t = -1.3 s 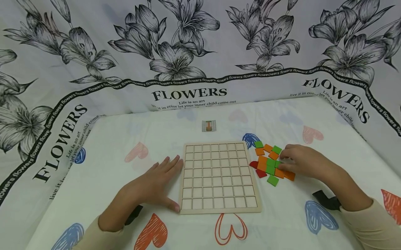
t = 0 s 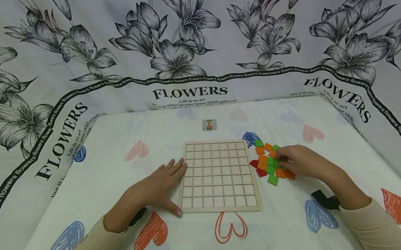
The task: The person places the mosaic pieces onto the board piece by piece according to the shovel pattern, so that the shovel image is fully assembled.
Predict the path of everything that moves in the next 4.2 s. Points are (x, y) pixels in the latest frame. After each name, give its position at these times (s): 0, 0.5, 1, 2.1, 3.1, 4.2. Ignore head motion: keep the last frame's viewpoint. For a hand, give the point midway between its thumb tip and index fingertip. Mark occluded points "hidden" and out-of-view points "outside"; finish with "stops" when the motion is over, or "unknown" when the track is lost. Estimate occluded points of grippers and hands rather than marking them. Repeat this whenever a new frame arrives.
green square mosaic tile: (276, 163) (277, 163) (278, 163) (265, 152) (251, 148) (231, 146)
right hand: (273, 165) (274, 163) (276, 162) (262, 150) (249, 145) (228, 143)

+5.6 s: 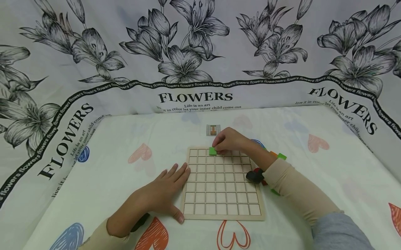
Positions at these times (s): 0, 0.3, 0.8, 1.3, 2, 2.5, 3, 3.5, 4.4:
right hand: (210, 149) (208, 149) (207, 151) (207, 151) (241, 153) (263, 152) (262, 151) (260, 150) (258, 148)

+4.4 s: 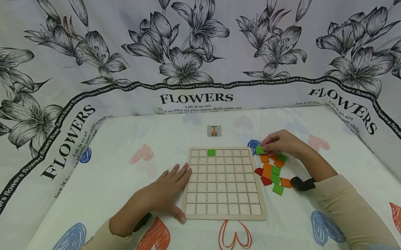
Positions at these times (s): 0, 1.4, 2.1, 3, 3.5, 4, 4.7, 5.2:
green square mosaic tile: (260, 150) (243, 151) (238, 150) (228, 151) (223, 152) (221, 152) stops
right hand: (258, 148) (241, 148) (236, 148) (226, 149) (221, 149) (219, 150) stops

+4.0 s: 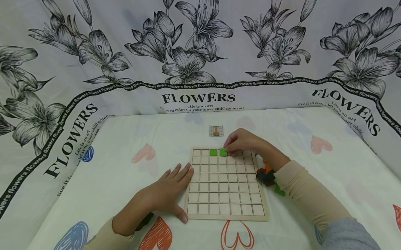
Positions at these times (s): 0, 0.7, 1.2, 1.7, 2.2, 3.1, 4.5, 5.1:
right hand: (221, 150) (219, 150) (219, 150) (222, 151) (246, 148) (279, 158) (284, 156) (279, 152)

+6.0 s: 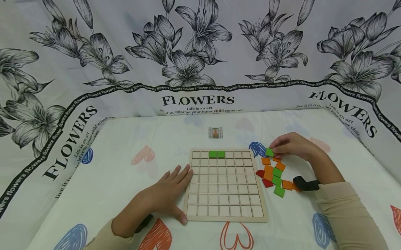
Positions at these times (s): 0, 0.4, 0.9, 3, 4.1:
green square mosaic tile: (270, 152) (267, 152) (262, 152) (249, 153) (244, 152)
right hand: (268, 150) (265, 150) (261, 150) (247, 151) (242, 150)

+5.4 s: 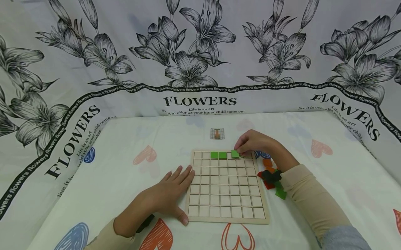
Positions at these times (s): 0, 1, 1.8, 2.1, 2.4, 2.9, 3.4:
right hand: (233, 151) (228, 153) (229, 153) (232, 156) (239, 158) (259, 167) (260, 177)

